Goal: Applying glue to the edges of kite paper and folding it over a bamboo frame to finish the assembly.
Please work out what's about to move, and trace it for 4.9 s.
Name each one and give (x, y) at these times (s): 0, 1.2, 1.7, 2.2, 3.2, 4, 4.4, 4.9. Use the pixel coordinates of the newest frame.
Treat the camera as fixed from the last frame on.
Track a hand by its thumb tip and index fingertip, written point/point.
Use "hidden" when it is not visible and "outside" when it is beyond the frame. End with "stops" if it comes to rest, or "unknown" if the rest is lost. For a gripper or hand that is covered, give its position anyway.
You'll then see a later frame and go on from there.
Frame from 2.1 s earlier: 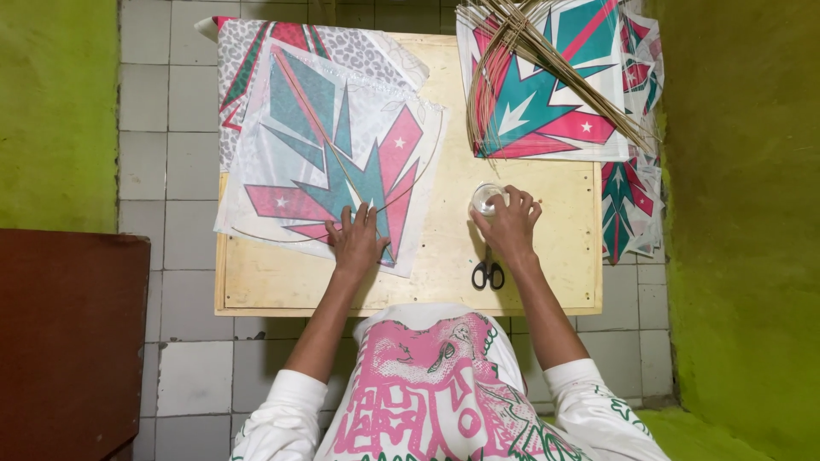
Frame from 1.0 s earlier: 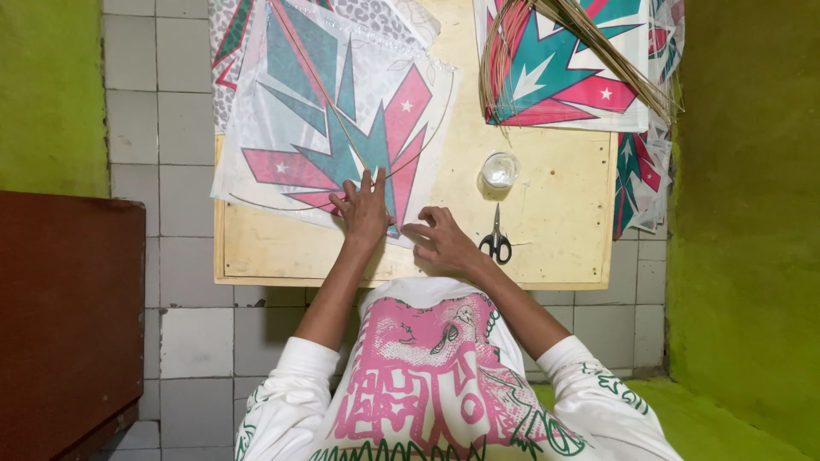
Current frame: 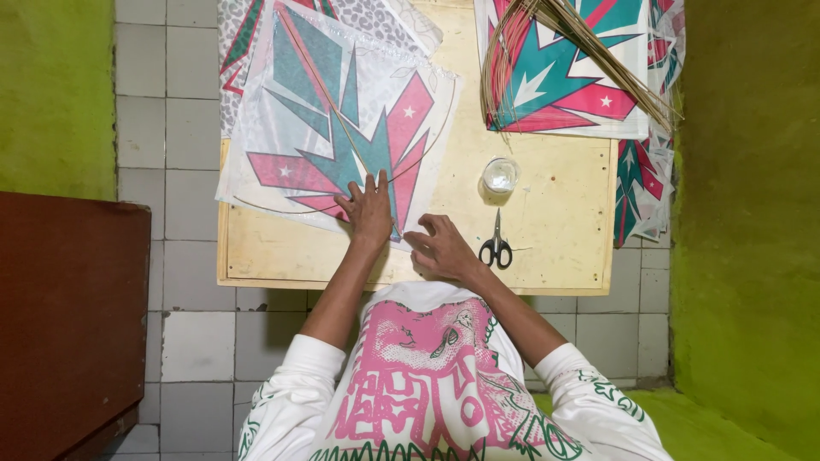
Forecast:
left hand: (390, 223)/(381, 175) (382, 216)/(385, 176) (379, 209)/(387, 175) (383, 221)/(375, 175) (377, 206)/(379, 167) (384, 201)/(384, 164) stops
right hand: (414, 252)/(405, 235) (416, 248)/(405, 227) (416, 249)/(405, 228) (419, 251)/(402, 237) (413, 250)/(398, 234) (416, 240)/(404, 219) stops

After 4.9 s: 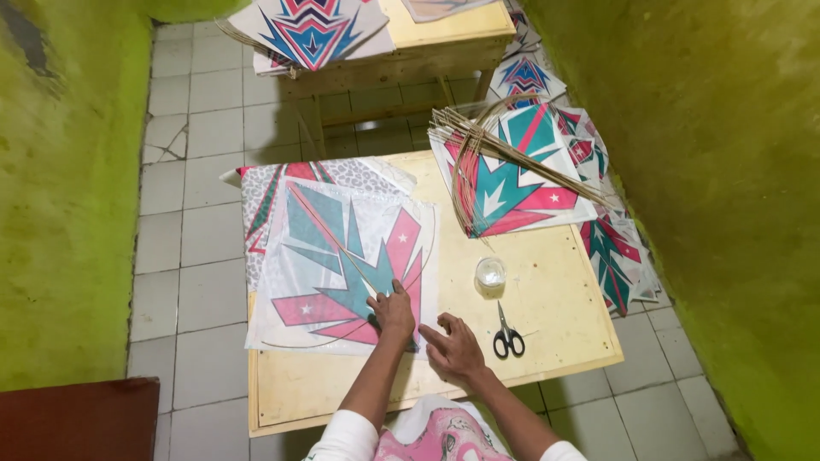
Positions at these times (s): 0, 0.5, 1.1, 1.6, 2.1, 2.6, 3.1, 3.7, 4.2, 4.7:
right hand: (430, 346)/(421, 328) (430, 347)/(423, 335) (431, 340)/(422, 323) (431, 357)/(415, 343) (434, 365)/(416, 349) (439, 339)/(423, 316) (432, 364)/(414, 345) (443, 331)/(439, 305) (475, 289)/(490, 279) (489, 290)/(496, 272)

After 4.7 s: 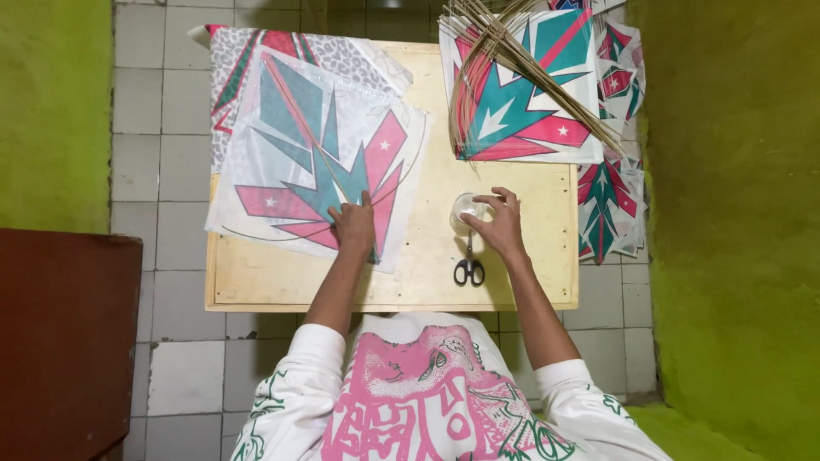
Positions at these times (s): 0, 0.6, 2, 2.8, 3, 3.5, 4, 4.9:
right hand: (464, 218)/(476, 200) (431, 255)/(418, 237) (404, 255)/(389, 239) (410, 242)/(396, 218) (397, 255)/(388, 239) (394, 245)/(395, 221) (393, 239)/(396, 219) (386, 281)/(381, 259)

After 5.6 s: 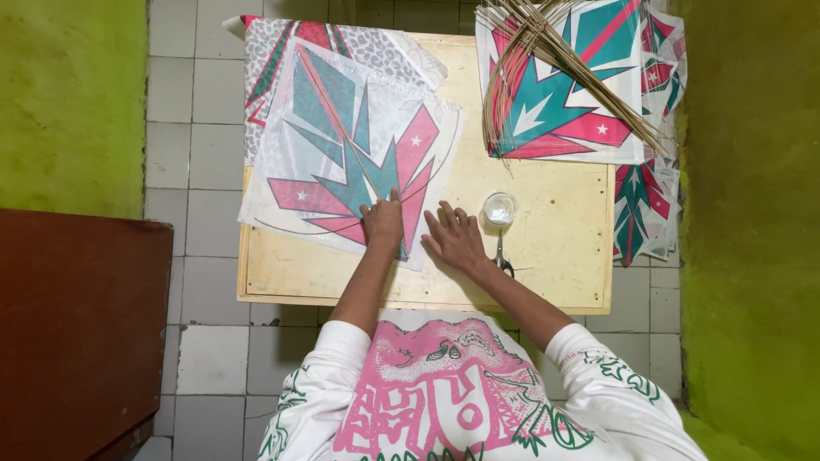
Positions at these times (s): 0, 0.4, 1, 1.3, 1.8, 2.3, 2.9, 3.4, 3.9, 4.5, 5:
right hand: (423, 236)/(426, 213) (442, 235)/(446, 215) (478, 224)/(496, 219) (481, 222)/(500, 214) (466, 218)/(483, 200) (417, 231)/(427, 211) (421, 231)/(428, 212) (419, 230)/(430, 206) (422, 229)/(431, 204) (421, 236)/(426, 212) (412, 277)/(412, 252)

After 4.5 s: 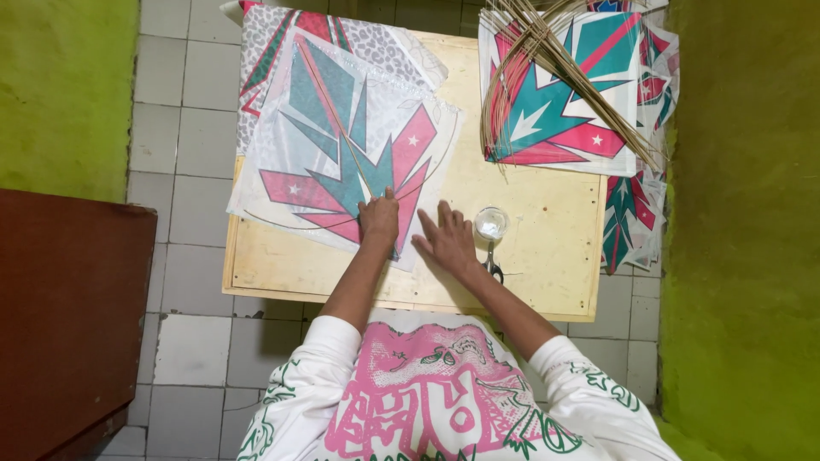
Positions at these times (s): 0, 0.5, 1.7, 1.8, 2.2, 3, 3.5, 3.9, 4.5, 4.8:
small clear plastic glue cup: (489, 225) (489, 225) (486, 232) (489, 228) (503, 198) stops
left hand: (385, 221)/(388, 191) (385, 221)/(387, 191) (387, 218)/(412, 192) (388, 218)/(414, 192) (391, 214)/(414, 192) (390, 223)/(416, 191) (388, 228)/(417, 192) (391, 225)/(415, 194) (383, 240)/(412, 192) (385, 237)/(412, 192)
right hand: (414, 236)/(420, 212) (403, 277)/(404, 252) (477, 244)/(498, 217) (480, 242)/(502, 211) (467, 221)/(488, 198) (416, 226)/(423, 212) (421, 223)/(424, 204) (423, 233)/(419, 209) (424, 222)/(424, 200) (421, 230)/(420, 210)

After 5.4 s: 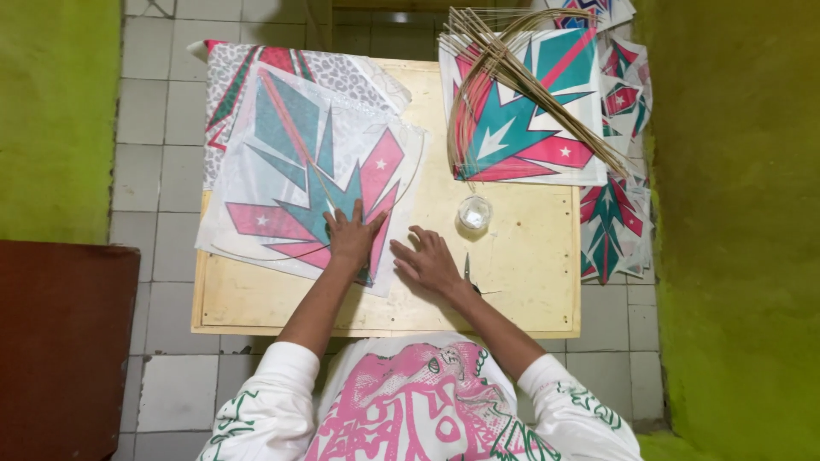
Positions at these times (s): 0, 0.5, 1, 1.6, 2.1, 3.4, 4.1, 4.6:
right hand: (397, 261)/(391, 240) (465, 233)/(477, 217) (468, 232)/(482, 216) (417, 235)/(408, 213) (420, 230)/(405, 213) (426, 220)/(411, 199) (420, 207)/(412, 190) (424, 203)/(417, 185)

